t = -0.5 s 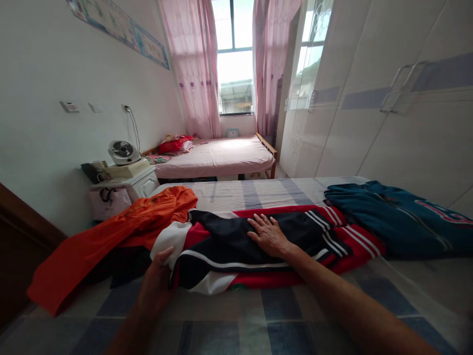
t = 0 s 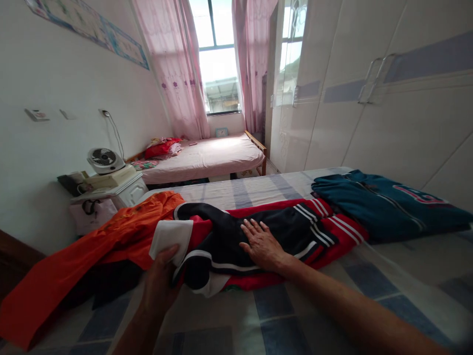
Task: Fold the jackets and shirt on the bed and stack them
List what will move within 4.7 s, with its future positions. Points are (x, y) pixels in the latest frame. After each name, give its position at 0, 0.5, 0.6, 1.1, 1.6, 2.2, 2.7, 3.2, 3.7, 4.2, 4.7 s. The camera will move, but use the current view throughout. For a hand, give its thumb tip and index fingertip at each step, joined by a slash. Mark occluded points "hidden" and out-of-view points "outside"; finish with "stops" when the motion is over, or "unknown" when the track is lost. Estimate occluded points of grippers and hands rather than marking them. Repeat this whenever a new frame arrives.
red, white and navy zip jacket: (255, 245) (298, 232) (296, 239) (297, 237) (273, 227) (259, 249) (257, 248) (257, 242) (257, 245) (256, 243) (260, 243)
left hand: (180, 249)/(181, 240) (330, 206)/(328, 211) (343, 220)/(341, 213) (264, 206)/(259, 206) (234, 213)/(231, 213) (239, 258)/(240, 236) (226, 206)/(226, 203) (237, 210)/(236, 198) (241, 222)/(235, 211) (242, 228)/(238, 216) (243, 282)/(257, 256)
right hand: (241, 242)/(240, 225) (351, 214)/(345, 204) (370, 223)/(360, 215) (360, 237)/(356, 236) unknown

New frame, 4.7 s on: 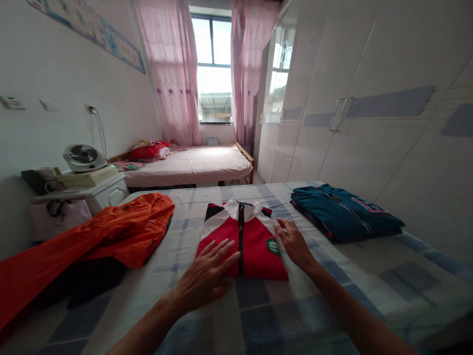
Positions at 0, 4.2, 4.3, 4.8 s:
red, white and navy zip jacket: (242, 241) (289, 189) stops
left hand: (225, 277)/(238, 252) (209, 239)/(214, 240) stops
right hand: (275, 225)/(274, 221) (280, 221)/(276, 209) (274, 225)/(272, 215) (270, 228)/(269, 219)

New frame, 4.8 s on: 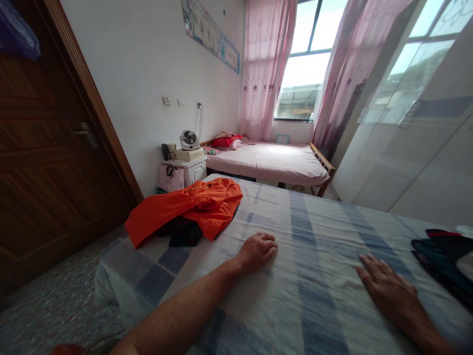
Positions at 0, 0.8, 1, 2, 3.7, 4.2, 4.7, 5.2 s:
orange hooded jacket: (188, 207) (188, 207) (192, 207) (399, 253) (340, 264) (355, 260) (341, 297) (316, 286)
left hand: (275, 249)/(280, 250) (226, 206)/(227, 193) (212, 206)/(208, 193) (322, 192)/(320, 191) (292, 228)/(289, 227) (273, 207)/(272, 202) (245, 265)/(249, 257) (271, 234)/(275, 232)

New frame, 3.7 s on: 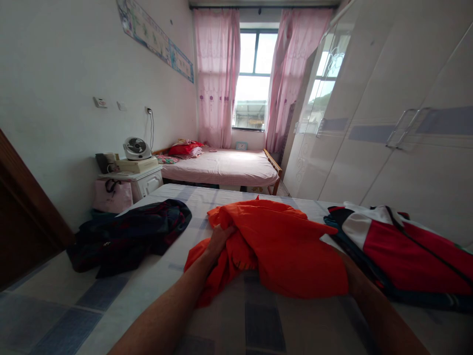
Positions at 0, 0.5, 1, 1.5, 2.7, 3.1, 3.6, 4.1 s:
orange hooded jacket: (270, 247) (270, 240) (262, 273) (253, 272) (236, 260) (227, 239) (247, 226) (249, 222)
left hand: (237, 225)/(237, 225) (213, 209)/(214, 204) (185, 271)/(193, 263) (222, 235)/(226, 233) (234, 261)/(236, 263) (192, 200)/(198, 204) (187, 209)/(188, 213) (211, 194)/(212, 199)
right hand: (325, 243)/(309, 253) (350, 229)/(341, 223) unknown

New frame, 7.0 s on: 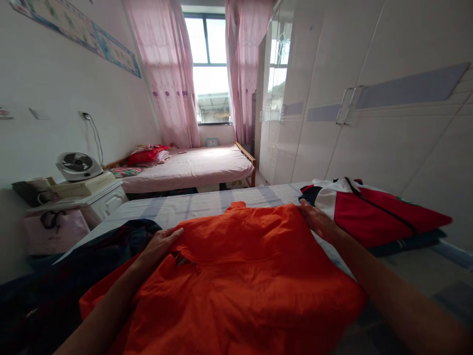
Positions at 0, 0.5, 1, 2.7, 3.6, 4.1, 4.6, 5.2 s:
orange hooded jacket: (236, 276) (241, 262) (237, 261) (219, 208) (231, 256) (231, 256) (233, 250) (227, 244)
left hand: (187, 231)/(189, 235) (178, 239)/(181, 237) unknown
right hand: (295, 207)/(289, 214) (294, 226)/(283, 216) (286, 220)/(287, 220) (306, 225)/(300, 221) (319, 250)/(316, 249) (304, 220)/(300, 217) (266, 198)/(265, 200) (270, 193)/(271, 189)

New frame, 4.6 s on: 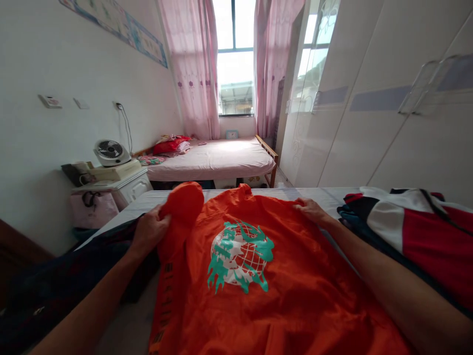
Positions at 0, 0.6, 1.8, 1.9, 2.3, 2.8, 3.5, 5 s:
orange hooded jacket: (255, 271) (254, 277) (242, 305) (245, 324) (241, 281) (253, 321) (248, 297) (241, 318)
right hand: (295, 204)/(293, 205) (301, 199)/(302, 193) (387, 326)/(371, 314) (372, 284)/(360, 280) (345, 260)/(342, 240) (375, 286)/(362, 266) (281, 234)/(274, 222) (346, 296)/(330, 284)

